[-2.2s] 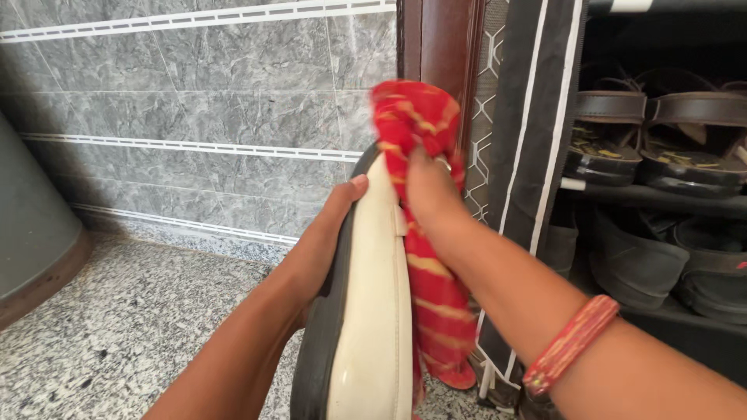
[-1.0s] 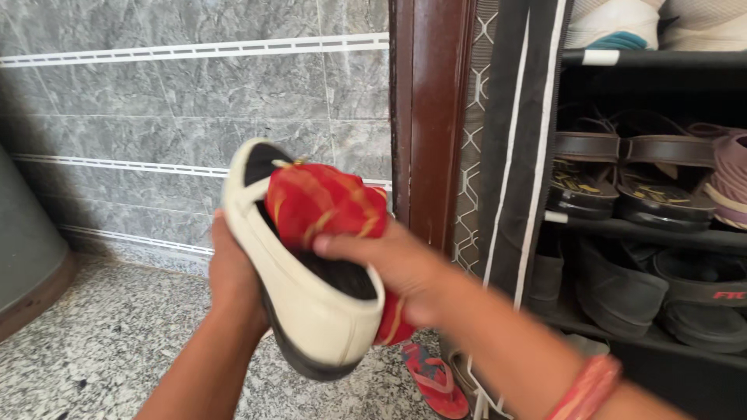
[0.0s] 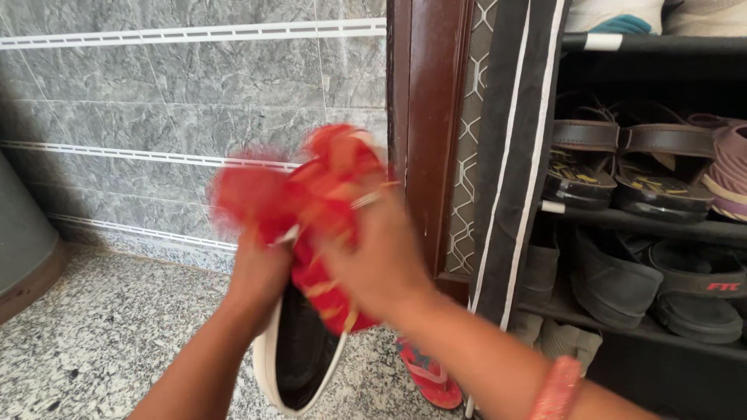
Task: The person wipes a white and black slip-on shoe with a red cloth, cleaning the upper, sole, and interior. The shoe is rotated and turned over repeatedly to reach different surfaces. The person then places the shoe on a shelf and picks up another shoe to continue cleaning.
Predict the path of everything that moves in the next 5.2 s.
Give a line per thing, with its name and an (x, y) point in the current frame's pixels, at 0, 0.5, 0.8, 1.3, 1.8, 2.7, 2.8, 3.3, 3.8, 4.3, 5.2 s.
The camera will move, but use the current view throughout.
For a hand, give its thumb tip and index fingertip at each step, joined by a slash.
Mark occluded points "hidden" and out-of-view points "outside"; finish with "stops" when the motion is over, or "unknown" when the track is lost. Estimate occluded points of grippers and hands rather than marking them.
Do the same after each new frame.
white and black slip-on shoe: (306, 306) (327, 310) (317, 298) (304, 310) (297, 277) (314, 322) (323, 319) (308, 319) (319, 311) (328, 310) (324, 300)
red cloth with yellow stripes: (313, 216) (347, 224) (352, 235) (331, 242) (332, 226) (339, 240) (379, 267) (350, 257) (363, 256) (384, 256) (371, 246)
left hand: (295, 236)/(298, 199) (327, 247)/(333, 214) (318, 241)/(323, 205) (318, 236)/(325, 207) (287, 223)/(286, 187) (332, 249)/(334, 225) (340, 260)/(335, 231) (326, 241)/(320, 208) (345, 245)/(340, 214) (353, 239)/(330, 200) (314, 240)/(305, 215)
right hand: (326, 218)/(346, 182) (352, 206)/(358, 175) (364, 209)/(371, 181) (318, 236)/(332, 196) (345, 216)/(355, 170) (313, 237)/(330, 216) (349, 207)/(371, 193) (296, 248)/(315, 217) (317, 248)/(330, 215) (333, 234)/(344, 201) (383, 203)/(377, 212)

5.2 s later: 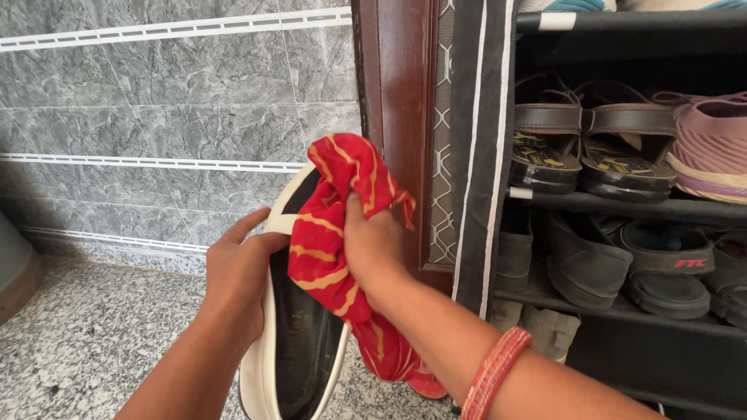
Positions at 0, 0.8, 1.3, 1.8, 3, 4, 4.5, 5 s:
white and black slip-on shoe: (298, 297) (281, 288) (314, 328) (301, 320) (306, 295) (286, 295) (290, 292) (245, 242)
red cloth with yellow stripes: (344, 239) (424, 221) (419, 166) (288, 244) (379, 194) (334, 217) (333, 210) (291, 232)
left hand: (282, 237)/(273, 212) (269, 243)/(279, 218) (314, 265)/(319, 253) (282, 221)/(293, 212) (309, 244)/(282, 212) (293, 241)/(247, 184) (305, 236)/(261, 178) (214, 209)/(207, 189)
right hand: (353, 195)/(350, 204) (433, 154)/(414, 159) (353, 144)/(366, 125) (273, 250)/(282, 213) (374, 189)/(377, 162) (322, 234)/(290, 195) (315, 220)/(294, 203) (283, 216)/(281, 198)

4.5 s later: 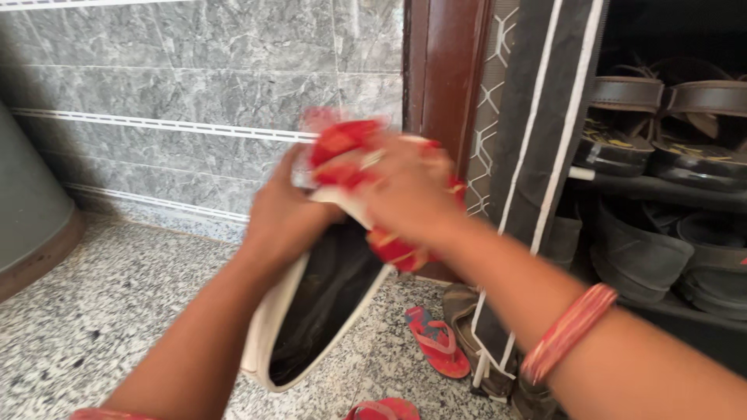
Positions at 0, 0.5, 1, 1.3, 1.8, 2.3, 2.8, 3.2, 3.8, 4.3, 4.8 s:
white and black slip-on shoe: (327, 259) (285, 207) (315, 241) (349, 253) (295, 246) (253, 220) (262, 203) (208, 191) (234, 158) (351, 292) (362, 271)
red cloth with yellow stripes: (373, 181) (331, 199) (350, 203) (398, 172) (333, 222) (314, 230) (356, 211) (283, 197) (273, 210) (325, 184) (433, 138)
left hand: (345, 204)/(303, 143) (257, 171)/(250, 151) (291, 196)/(299, 176) (321, 197)/(328, 184) (279, 194)/(292, 183) (237, 190)/(220, 197) (177, 150)/(237, 146) (192, 173)/(240, 156) (207, 131)/(309, 127) (312, 148)/(362, 157) (342, 157)/(375, 196)
right hand: (355, 189)/(334, 171) (326, 182)/(322, 165) (359, 180)/(340, 183) (398, 147)/(377, 147) (350, 200)/(351, 185) (307, 240)/(318, 197) (359, 187)/(352, 169) (294, 225)/(297, 181) (290, 252)/(274, 188) (325, 189)/(325, 130) (426, 113)/(404, 121)

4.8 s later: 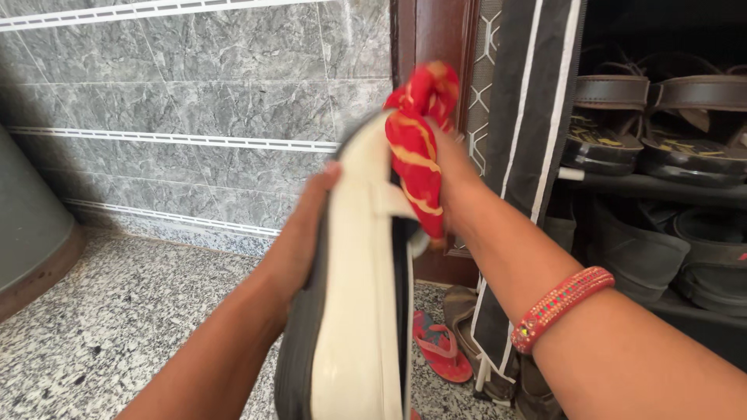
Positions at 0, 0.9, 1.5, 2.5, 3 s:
white and black slip-on shoe: (353, 280) (278, 197) (254, 187) (249, 228) (348, 237)
red cloth with yellow stripes: (420, 146) (335, 216) (302, 244) (312, 283) (374, 268)
left hand: (329, 167)/(364, 205) (286, 188)/(257, 195) (240, 197)/(252, 193) (231, 209)/(230, 226) (335, 180)/(317, 195)
right hand: (413, 122)/(391, 130) (340, 220)/(353, 203) (313, 208)/(320, 193) (302, 249)/(294, 246) (341, 212)/(341, 196)

